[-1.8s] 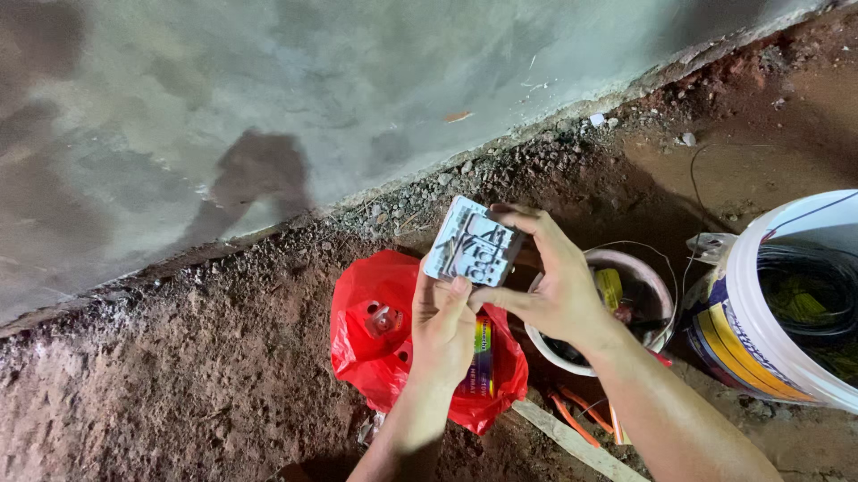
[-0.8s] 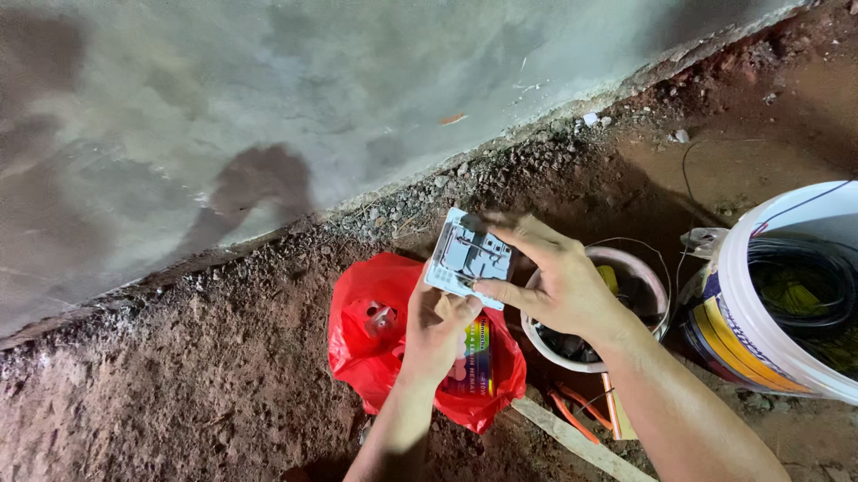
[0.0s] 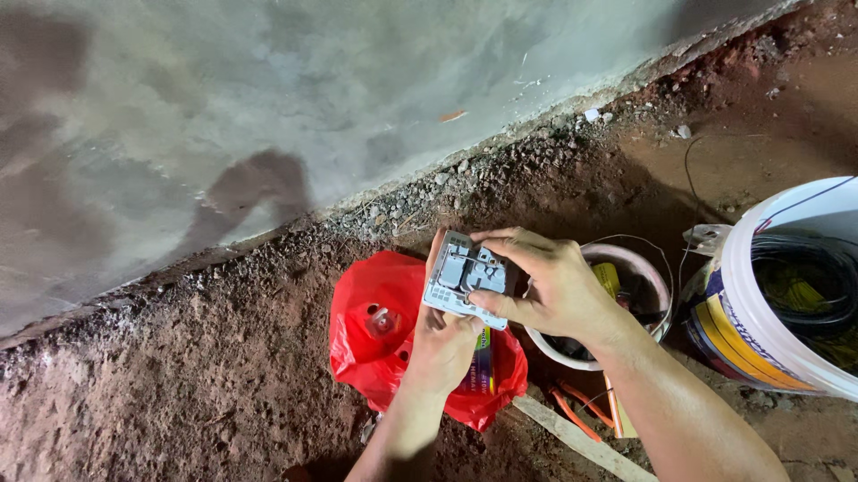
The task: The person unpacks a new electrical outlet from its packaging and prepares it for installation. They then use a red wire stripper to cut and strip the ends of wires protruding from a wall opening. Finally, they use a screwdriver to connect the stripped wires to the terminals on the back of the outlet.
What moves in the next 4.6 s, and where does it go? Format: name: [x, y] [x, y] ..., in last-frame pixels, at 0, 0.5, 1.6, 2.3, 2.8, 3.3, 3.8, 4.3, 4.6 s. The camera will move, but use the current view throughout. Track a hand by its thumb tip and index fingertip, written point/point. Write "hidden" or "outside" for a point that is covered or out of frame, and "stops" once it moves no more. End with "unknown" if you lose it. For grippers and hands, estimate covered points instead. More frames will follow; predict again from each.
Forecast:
white electrical outlet: [471, 277] [480, 284] [483, 291] [481, 269] [453, 252] [468, 259] [466, 276] [471, 283] [471, 283]
left hand: [475, 320]/[445, 237] [485, 333]/[451, 238] [484, 341]/[448, 239] [467, 308]/[464, 255] [458, 296]/[449, 259] [478, 310]/[472, 273] [487, 325]/[480, 289] [498, 336]/[490, 303] [499, 335]/[488, 299]
right hand: [477, 299]/[482, 244] [488, 301]/[490, 248] [496, 322]/[484, 257] [507, 308]/[483, 237] [474, 286]/[482, 224] [480, 294]/[486, 236] [483, 309]/[478, 251] [496, 316]/[486, 254] [494, 312]/[483, 253]

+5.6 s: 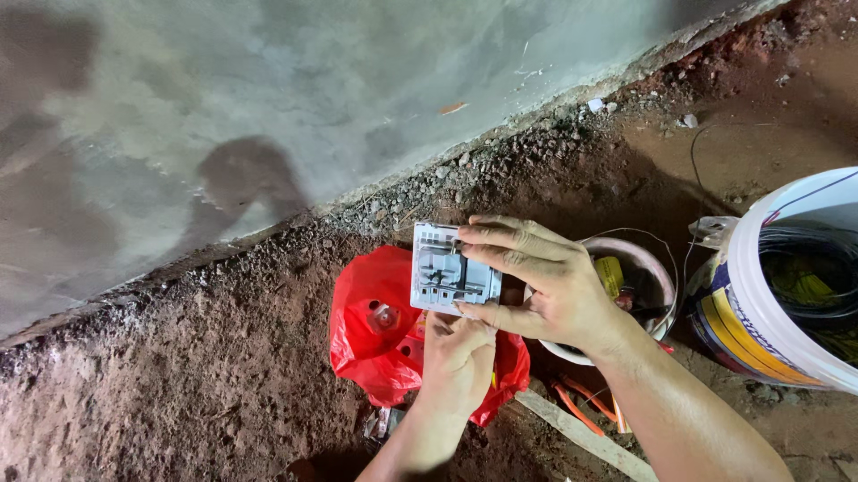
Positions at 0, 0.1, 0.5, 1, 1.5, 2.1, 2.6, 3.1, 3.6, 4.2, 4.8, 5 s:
white electrical outlet: [456, 269] [456, 267] [455, 267] [471, 266] [462, 268] [486, 268] [489, 267] [490, 277] [499, 277] [467, 252] [488, 266] [500, 258]
left hand: [490, 326]/[476, 284] [490, 325]/[476, 285] [488, 323]/[479, 305] [469, 328]/[462, 281] [483, 322]/[468, 286] [470, 310]/[474, 276] [484, 321]/[482, 286] [487, 329]/[447, 287] [494, 332]/[462, 288] [467, 303]/[462, 263] [472, 315]/[477, 291] [463, 309]/[467, 279]
right hand: [470, 311]/[470, 252] [470, 309]/[470, 250] [477, 307]/[477, 250] [490, 307]/[493, 243] [479, 308]/[482, 247] [511, 303]/[502, 241] [480, 313]/[479, 236] [484, 325]/[483, 248] [495, 327]/[492, 250] [481, 321]/[494, 224] [483, 321]/[488, 227] [489, 307]/[496, 223]

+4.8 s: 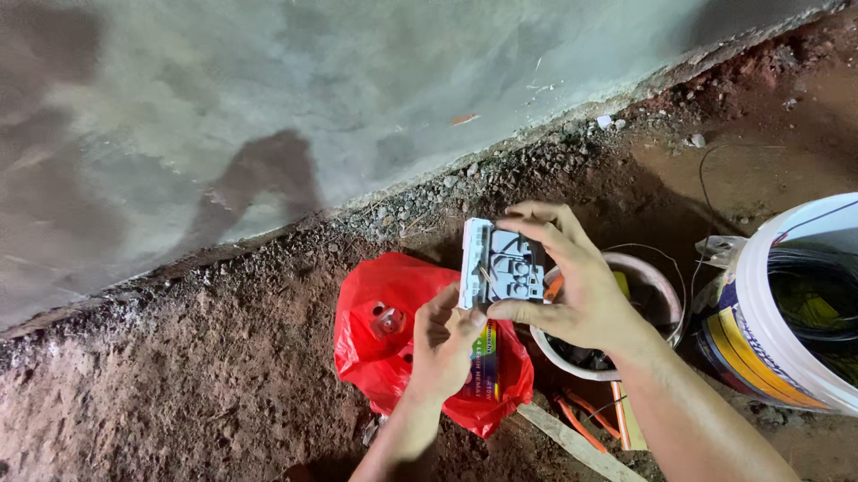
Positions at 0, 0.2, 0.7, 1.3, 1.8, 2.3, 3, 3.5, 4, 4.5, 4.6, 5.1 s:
white electrical outlet: [500, 265] [512, 257] [506, 264] [528, 292] [476, 243] [496, 257] [509, 270] [512, 272] [485, 255] [485, 250] [485, 250] [482, 270]
left hand: [481, 313]/[487, 290] [473, 307]/[477, 278] [468, 302]/[473, 280] [466, 327]/[474, 282] [443, 279]/[440, 256] [466, 290]/[455, 230] [477, 316]/[478, 257] [479, 318]/[481, 254] [485, 304]/[469, 261] [501, 314]/[469, 254] [499, 315]/[475, 255] [464, 324]/[460, 246]
right hand: [494, 319]/[503, 225] [500, 305]/[511, 221] [493, 309]/[503, 232] [524, 340]/[519, 253] [494, 283]/[515, 209] [500, 291]/[511, 229] [510, 302]/[515, 239] [510, 308]/[513, 241] [514, 295]/[510, 216] [478, 297]/[509, 209] [484, 296]/[509, 211] [496, 315]/[489, 226]

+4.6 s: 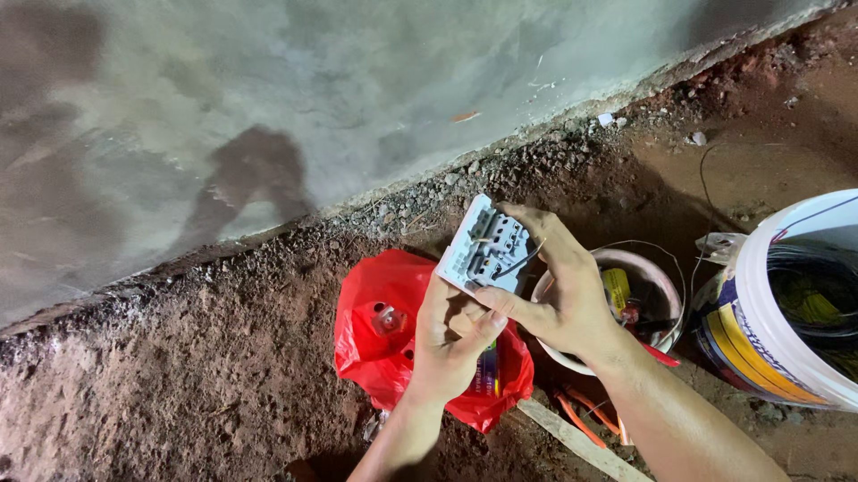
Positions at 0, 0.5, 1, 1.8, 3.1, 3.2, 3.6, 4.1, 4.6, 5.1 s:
white electrical outlet: [484, 249] [481, 269] [478, 270] [488, 272] [494, 272] [498, 273] [465, 242] [466, 248] [478, 262] [483, 264]
left hand: [498, 314]/[474, 254] [463, 322]/[458, 245] [474, 331]/[459, 254] [480, 323]/[467, 260] [489, 319]/[483, 272] [490, 327]/[486, 279] [469, 292]/[452, 251] [475, 301]/[466, 252] [482, 311]/[473, 279] [490, 315]/[476, 275]
right hand: [482, 295]/[508, 210] [495, 314]/[488, 225] [494, 339]/[487, 227] [490, 318]/[494, 229] [493, 310]/[516, 237] [493, 312]/[506, 236] [485, 292]/[497, 213] [481, 290]/[500, 220] [475, 291]/[507, 244] [486, 298]/[506, 249]

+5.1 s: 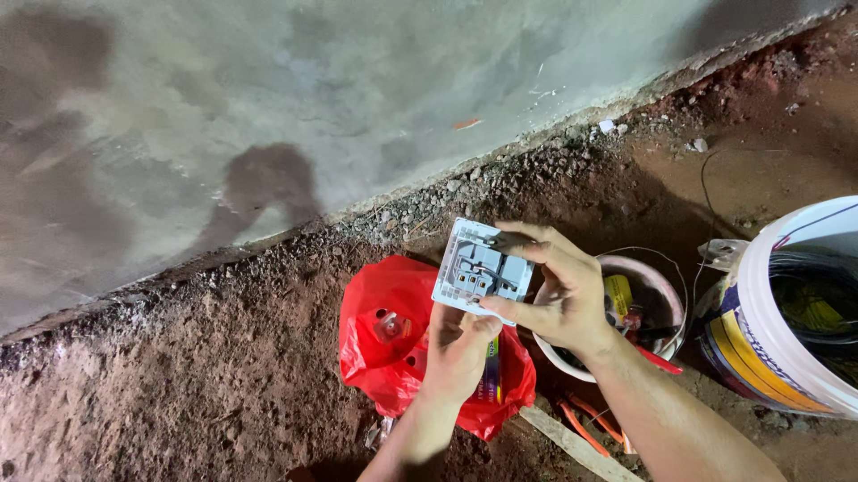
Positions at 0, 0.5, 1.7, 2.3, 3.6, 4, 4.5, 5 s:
white electrical outlet: [484, 270] [485, 278] [500, 275] [547, 264] [502, 285] [507, 289] [484, 281] [480, 288]
left hand: [491, 321]/[478, 282] [496, 329]/[491, 293] [472, 316]/[478, 293] [458, 327]/[454, 285] [480, 338]/[482, 291] [493, 342]/[485, 297] [503, 343]/[488, 304] [500, 340]/[492, 310]
right hand: [487, 304]/[507, 256] [492, 312]/[504, 257] [499, 332]/[510, 259] [546, 317]/[585, 247] [503, 338]/[526, 265] [519, 345]/[532, 267] [488, 323]/[511, 253] [487, 334]/[506, 268]

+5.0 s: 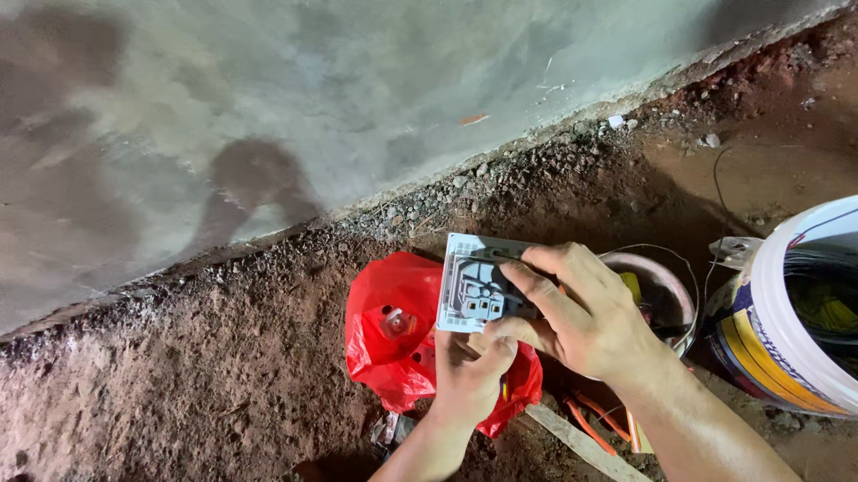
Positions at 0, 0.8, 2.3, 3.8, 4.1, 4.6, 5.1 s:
white electrical outlet: [488, 285] [465, 281] [583, 382] [571, 368] [562, 364] [560, 367] [563, 406]
left hand: [507, 338]/[500, 308] [500, 309]/[460, 254] [548, 402]/[542, 396] [535, 394]/[527, 385] [532, 377]/[532, 371] [520, 396]/[510, 389] [506, 409]/[506, 385]
right hand: [495, 333]/[515, 266] [469, 338]/[498, 244] [581, 410]/[551, 357] [564, 408]/[547, 336] [555, 404]/[538, 332] [555, 407]/[540, 341] [568, 459]/[534, 358]

